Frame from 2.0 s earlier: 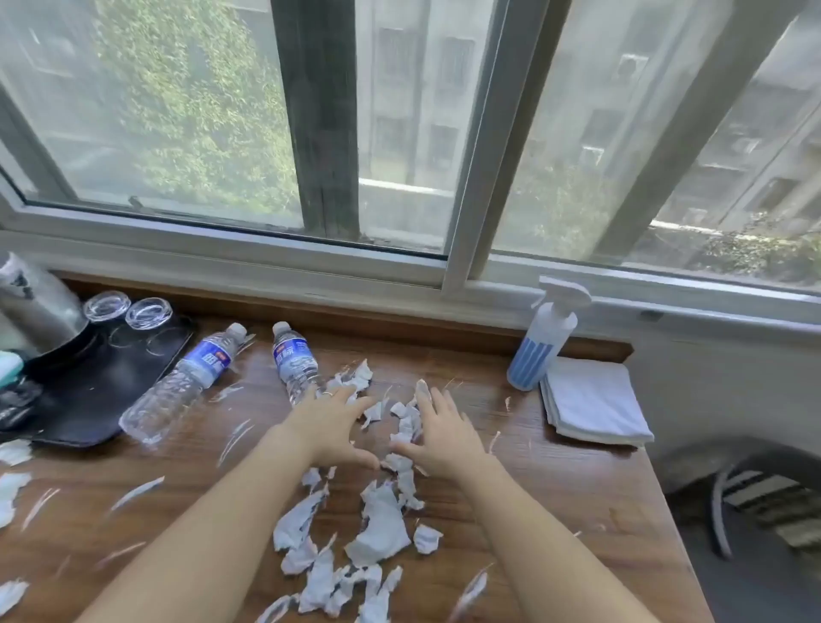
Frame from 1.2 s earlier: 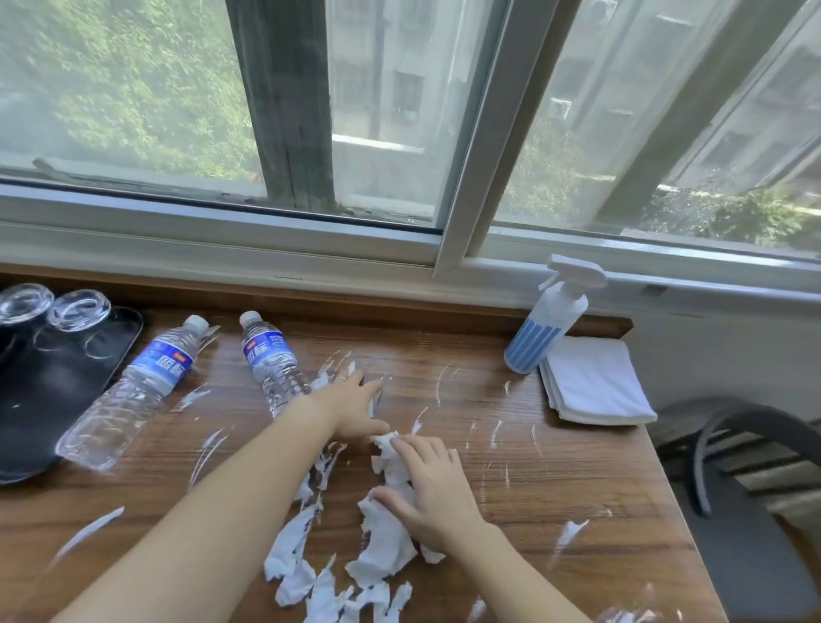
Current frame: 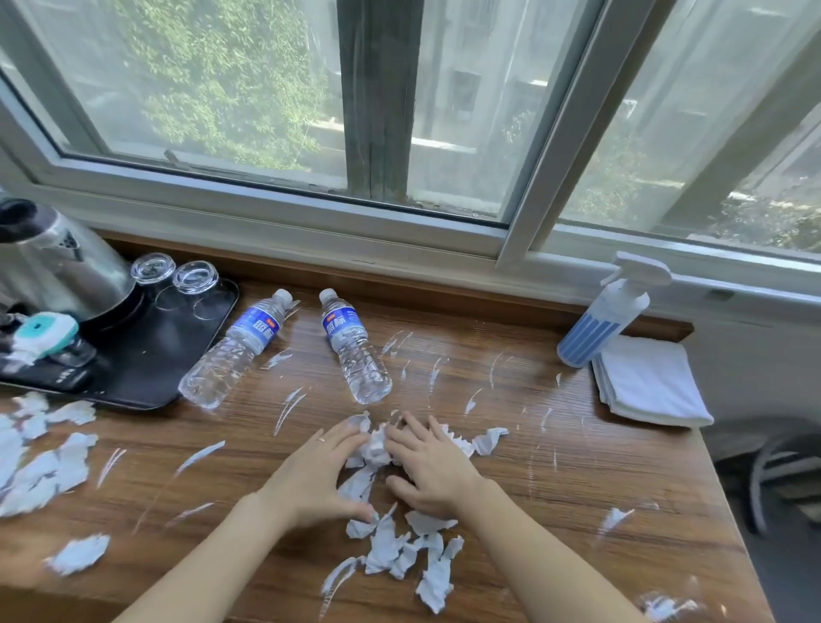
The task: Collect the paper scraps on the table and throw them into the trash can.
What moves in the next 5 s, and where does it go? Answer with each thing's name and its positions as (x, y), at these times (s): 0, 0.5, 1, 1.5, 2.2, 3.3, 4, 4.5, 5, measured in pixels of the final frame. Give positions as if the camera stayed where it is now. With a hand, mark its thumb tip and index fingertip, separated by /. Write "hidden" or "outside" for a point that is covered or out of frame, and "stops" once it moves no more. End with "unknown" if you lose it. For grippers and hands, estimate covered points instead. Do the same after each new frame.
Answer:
white paper scraps: (391, 495) (417, 499) (407, 509) (417, 516) (417, 500) (423, 500) (410, 509) (415, 499) (418, 498)
left hand: (382, 519)/(374, 425) (413, 558)/(411, 448) (376, 562)/(392, 457) (385, 555)/(401, 453) (382, 550)/(399, 459) (407, 526)/(424, 476) (393, 512)/(410, 471) (401, 501)/(421, 463) (402, 538)/(432, 474)
right hand: (388, 475)/(384, 437) (411, 510)/(429, 454) (408, 549)/(430, 463) outside/(434, 503) (402, 567)/(447, 467) (394, 567)/(428, 446) (382, 563)/(414, 471) (389, 556)/(422, 463) (398, 517)/(420, 467)

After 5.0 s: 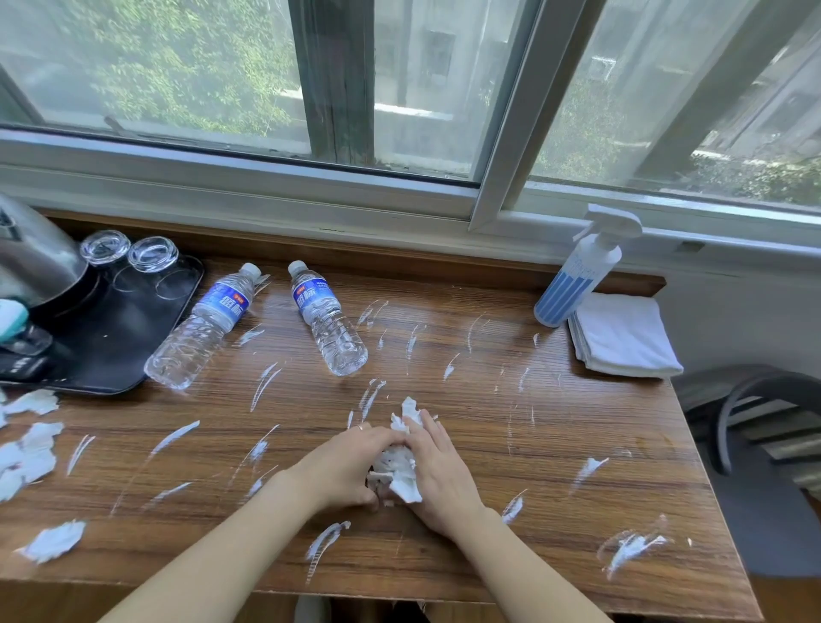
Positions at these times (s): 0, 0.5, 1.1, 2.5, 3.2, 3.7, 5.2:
white paper scraps: (399, 462) (406, 459) (397, 454) (695, 562) outside outside outside
left hand: (385, 501)/(412, 439) (390, 475)/(403, 463) (345, 449)/(368, 429) (646, 597)/(655, 489) outside outside outside
right hand: (380, 482)/(401, 433) (374, 501)/(402, 410) (377, 454)/(396, 447) (683, 540)/(685, 563) outside outside outside

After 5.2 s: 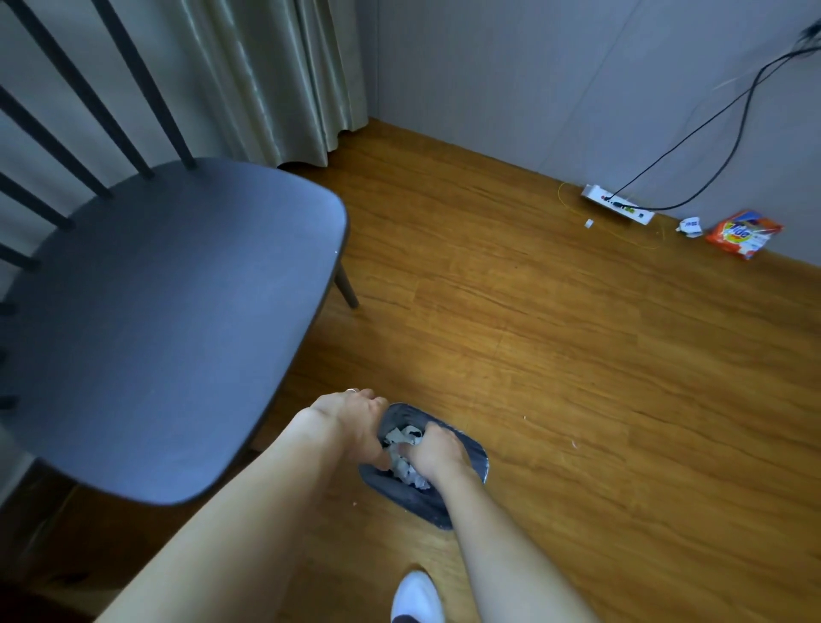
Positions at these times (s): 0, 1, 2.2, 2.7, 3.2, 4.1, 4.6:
white paper scraps: (405, 456) outside hidden hidden hidden hidden hidden
right hand: (396, 442)/(422, 436) outside unknown

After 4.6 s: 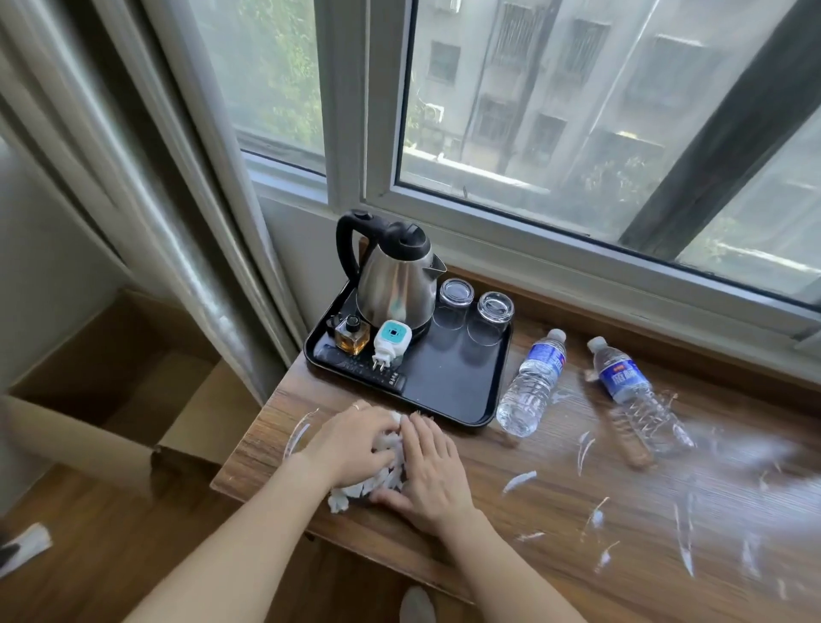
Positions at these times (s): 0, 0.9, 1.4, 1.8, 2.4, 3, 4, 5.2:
white paper scraps: (376, 469) (377, 460) (383, 454) (373, 456) (398, 457) (452, 446) outside outside
left hand: (393, 451)/(397, 434) (362, 484)/(373, 439) (368, 460)/(379, 466) (343, 432)/(350, 421) (374, 460)/(365, 407) (413, 502)/(405, 426) outside outside
right hand: (367, 479)/(406, 433) (355, 490)/(381, 429) (354, 478)/(384, 436) (364, 463)/(374, 431) (382, 459)/(403, 462) (441, 444)/(456, 450) outside outside

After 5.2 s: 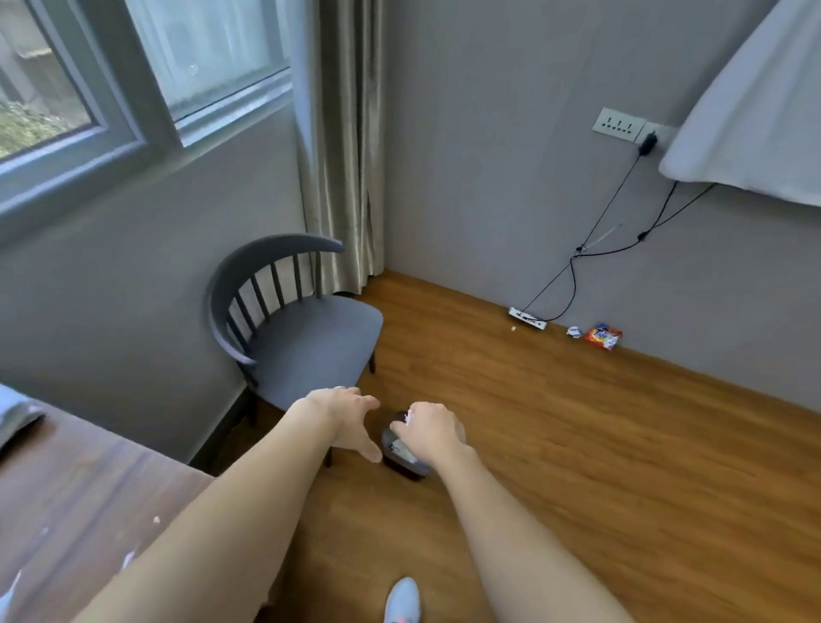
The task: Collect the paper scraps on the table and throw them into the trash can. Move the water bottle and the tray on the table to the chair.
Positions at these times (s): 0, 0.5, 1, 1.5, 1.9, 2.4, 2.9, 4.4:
white paper scraps: (408, 416) (434, 387) (414, 411) (408, 426) hidden hidden hidden hidden
left hand: (383, 456)/(381, 398) (421, 397)/(416, 365) (406, 413)/(399, 393) (400, 425)/(395, 407) (404, 397)/(398, 377) (366, 336)/(359, 308) (300, 317)/(272, 284) unknown
right hand: (399, 421)/(410, 427) (424, 387)/(434, 393) (410, 413)/(413, 422) (400, 426)/(408, 428) (401, 395)/(411, 397) (367, 328)/(380, 318) (293, 307)/(296, 283) unknown

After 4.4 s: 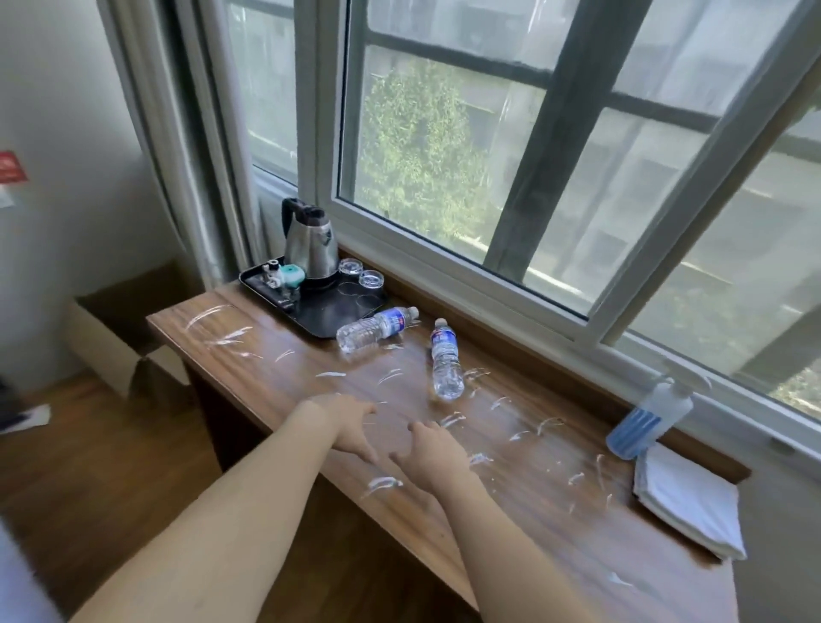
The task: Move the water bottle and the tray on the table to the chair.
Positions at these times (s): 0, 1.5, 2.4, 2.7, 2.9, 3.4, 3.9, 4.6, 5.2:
clear water bottle with blue label: (376, 329) (385, 304) (410, 296) (438, 301) (470, 315) (660, 464) outside outside outside
clear water bottle with blue label: (446, 360) (442, 343) (460, 335) (481, 341) (513, 361) (714, 538) outside outside outside
left hand: (378, 458)/(378, 400) (382, 331)/(379, 312) (417, 318)/(412, 301) (449, 328)/(443, 305) (481, 343)/(477, 317) (663, 502)/(654, 456) outside outside outside
right hand: (391, 450)/(412, 426) (432, 350)/(453, 352) (446, 337)/(468, 342) (463, 341)/(487, 345) (493, 358)/(519, 364) (685, 513)/(733, 552) outside outside outside

